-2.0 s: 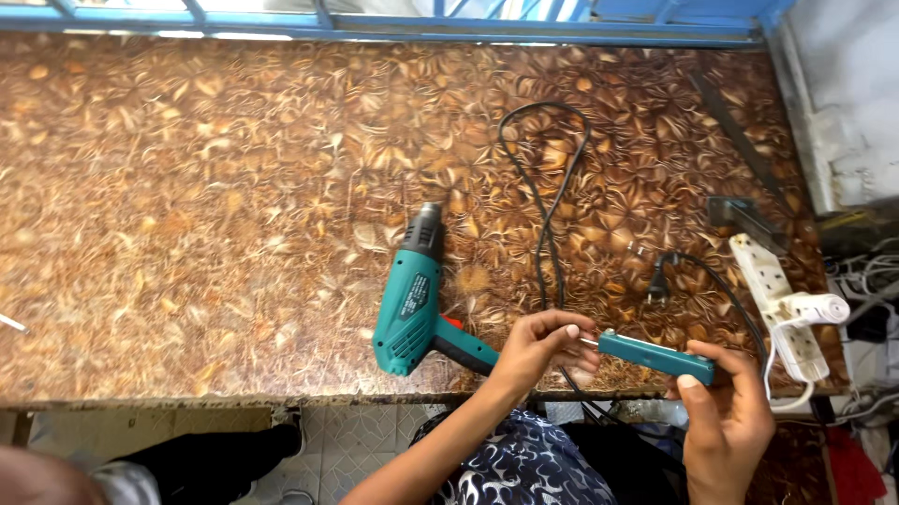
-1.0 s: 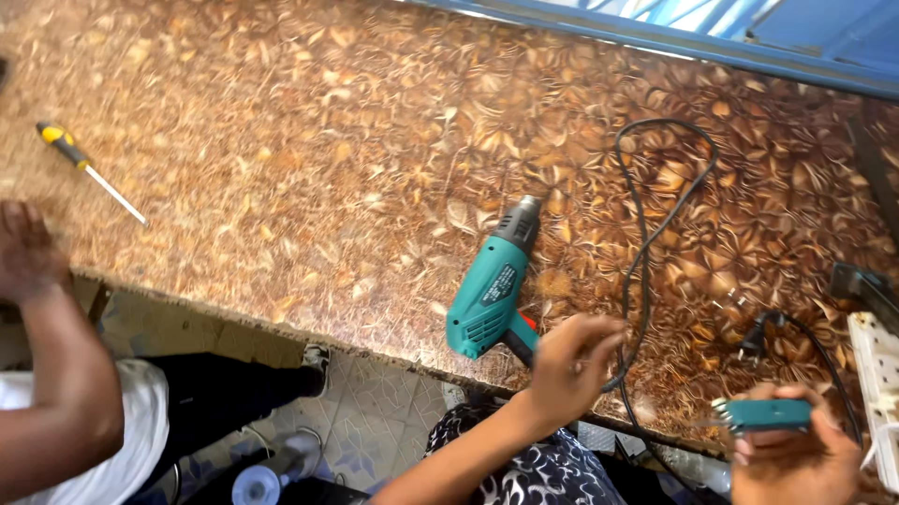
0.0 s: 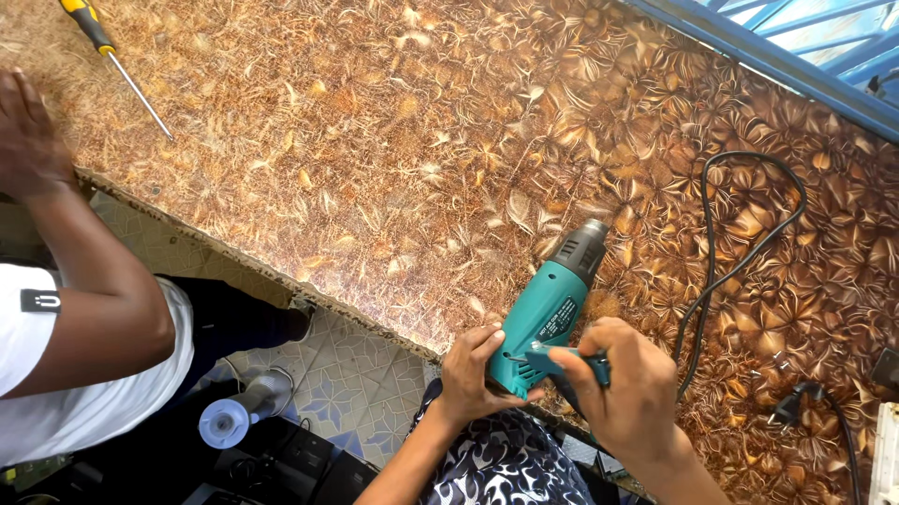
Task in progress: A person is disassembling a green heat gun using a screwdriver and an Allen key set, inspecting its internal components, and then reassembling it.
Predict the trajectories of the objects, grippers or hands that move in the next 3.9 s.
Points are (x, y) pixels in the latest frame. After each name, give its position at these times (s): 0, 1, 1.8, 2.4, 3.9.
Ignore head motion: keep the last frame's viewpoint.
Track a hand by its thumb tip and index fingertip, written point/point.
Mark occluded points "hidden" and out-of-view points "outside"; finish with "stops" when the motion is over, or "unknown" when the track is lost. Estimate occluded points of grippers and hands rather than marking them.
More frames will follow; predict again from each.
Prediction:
teal folding Allen key set: (569, 363) (540, 369) (553, 370) (542, 364) (557, 369)
right hand: (560, 360)/(588, 352) (520, 396)/(539, 394) (543, 390)/(560, 391) (511, 380)/(535, 383) (563, 383)/(553, 368)

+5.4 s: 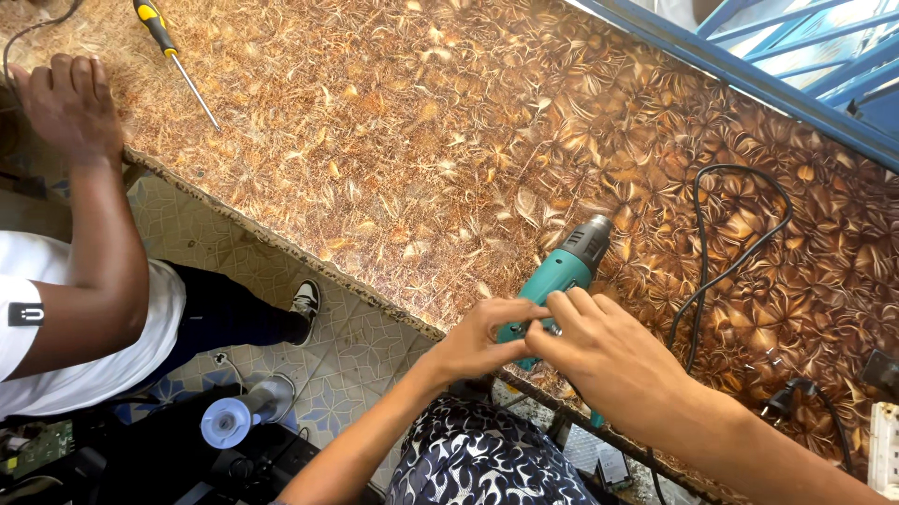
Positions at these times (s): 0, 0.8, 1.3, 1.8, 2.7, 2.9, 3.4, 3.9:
left hand: (543, 348)/(555, 314) (542, 342)/(560, 318) (541, 331)/(559, 321) (551, 342)/(541, 322) (539, 356)/(557, 318) (549, 356)/(560, 314) (529, 360)/(563, 299) (524, 337)/(563, 302)
right hand: (583, 359)/(551, 349) (573, 345)/(547, 332) (572, 347)/(549, 326) (535, 349)/(565, 335) (530, 376)/(524, 333) (531, 348)/(550, 339) (536, 349)/(544, 341) (551, 339)/(542, 339)

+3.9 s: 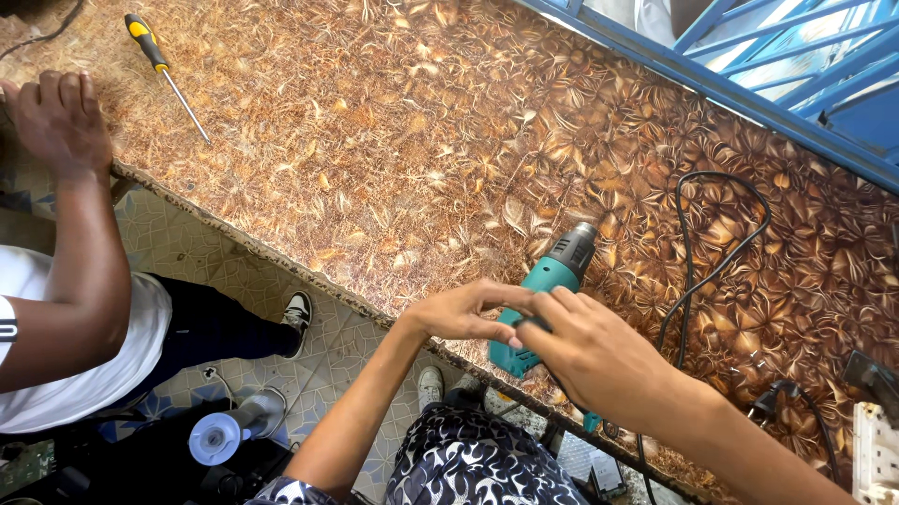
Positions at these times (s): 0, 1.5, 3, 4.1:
green heat gun: (544, 296) (544, 296) (544, 296) (565, 308)
teal folding Allen key set: (530, 325) (537, 330) outside (804, 498)
left hand: (516, 344)/(554, 309) (537, 346)/(549, 320) (695, 388)/(686, 383) (606, 297)/(580, 264)
right hand: (543, 346)/(534, 345) (522, 342)/(526, 308) outside (842, 482)/(837, 476)

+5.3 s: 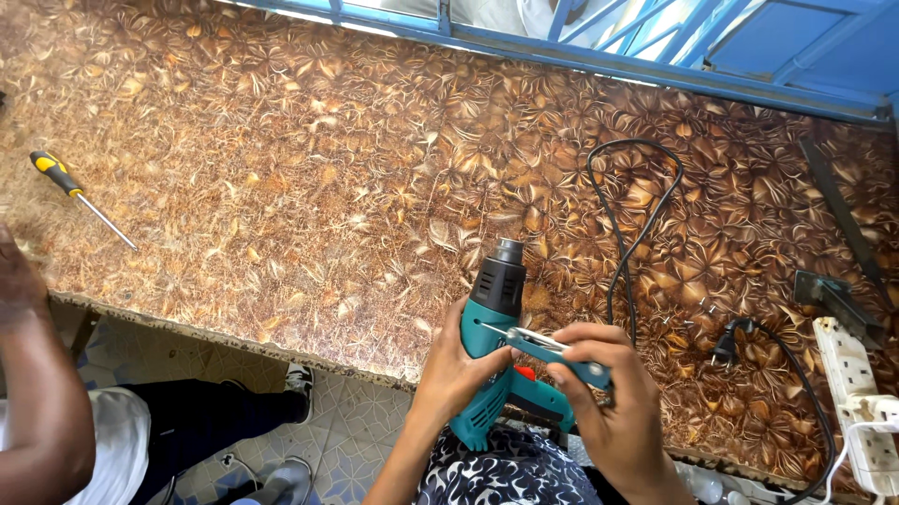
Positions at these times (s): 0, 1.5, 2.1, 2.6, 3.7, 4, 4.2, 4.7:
teal folding Allen key set: (558, 356) (513, 350) (519, 336) (498, 292) (479, 295) (479, 296) stops
left hand: (515, 350)/(477, 295) (505, 356)/(487, 304) (516, 346)/(486, 302) (511, 330)/(479, 297) (498, 318)/(478, 274) (493, 313)/(484, 297) (510, 312)/(490, 290) (513, 317)/(499, 287)
right hand: (558, 373)/(567, 356) (495, 369)/(514, 355) (519, 358)/(530, 343) (515, 308)/(484, 296) (474, 311)/(487, 298) (474, 326)/(475, 292) (487, 302)/(508, 286) (491, 314)/(494, 301)

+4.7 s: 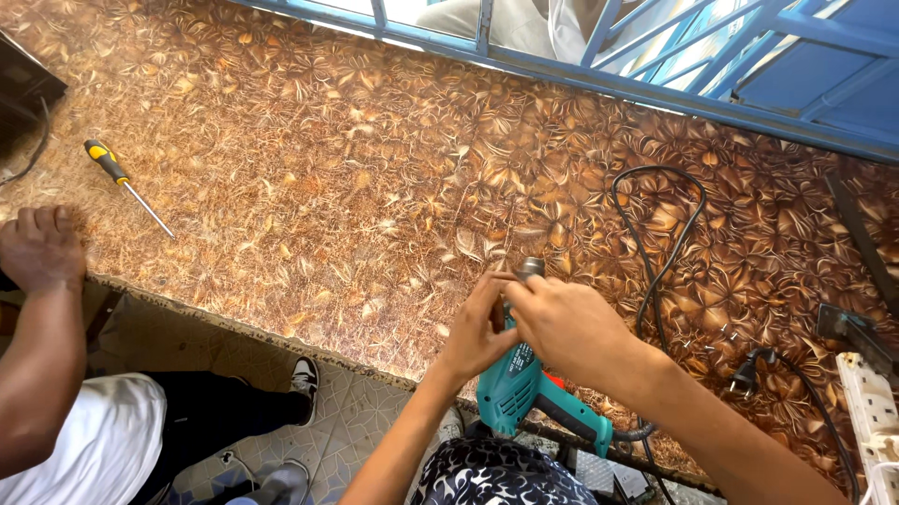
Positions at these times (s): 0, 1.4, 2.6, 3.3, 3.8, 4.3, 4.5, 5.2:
teal folding Allen key set: (508, 309) (514, 304) (512, 302) (517, 301) (536, 302) (550, 307) stops
left hand: (536, 326)/(524, 296) (525, 325)/(530, 302) (514, 320)/(522, 291) (519, 333)/(508, 281) (521, 307)/(506, 285) (485, 301)/(490, 303) (483, 304)/(488, 305) (488, 310)/(491, 308)
right hand: (517, 321)/(520, 309) (529, 312)/(516, 305) (520, 312)/(510, 300) (505, 311)/(502, 281) (534, 311)/(528, 306) (552, 313)/(541, 309) (551, 315)/(540, 311) (548, 316)/(537, 317)

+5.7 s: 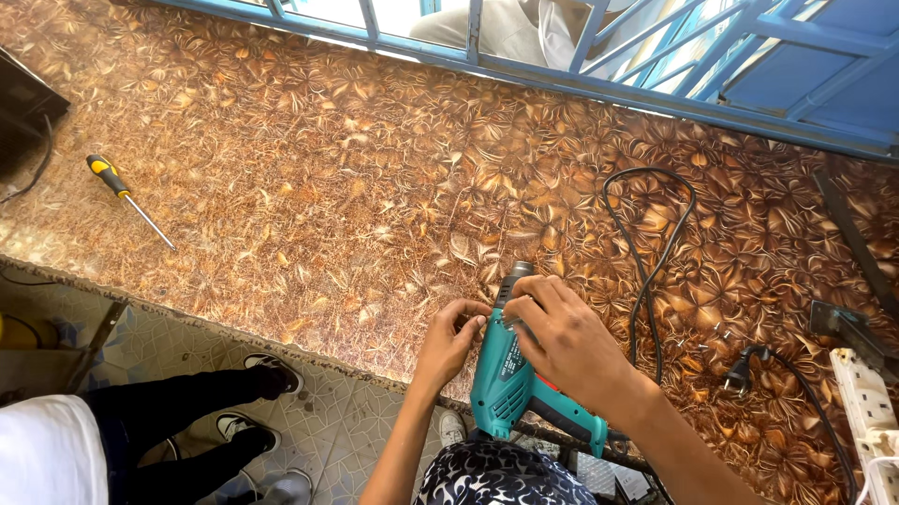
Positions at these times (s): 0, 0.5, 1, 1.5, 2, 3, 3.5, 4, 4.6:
teal folding Allen key set: (523, 314) (511, 310) (521, 304) (530, 310) (572, 312) (581, 329) (570, 333) (560, 331) (556, 329)
left hand: (481, 320)/(490, 311) (506, 324)/(527, 301) (507, 311)/(505, 280) (483, 313)/(489, 303) (538, 361)/(486, 303) (526, 360)/(489, 302) (527, 359)/(489, 304) stops
right hand: (518, 326)/(513, 319) (514, 311)/(506, 304) (530, 311)/(511, 294) (538, 315)/(519, 299) (577, 311)/(571, 293) (582, 332)/(577, 314) (564, 338)/(561, 318) (555, 327)/(562, 320) (555, 321)/(563, 312)

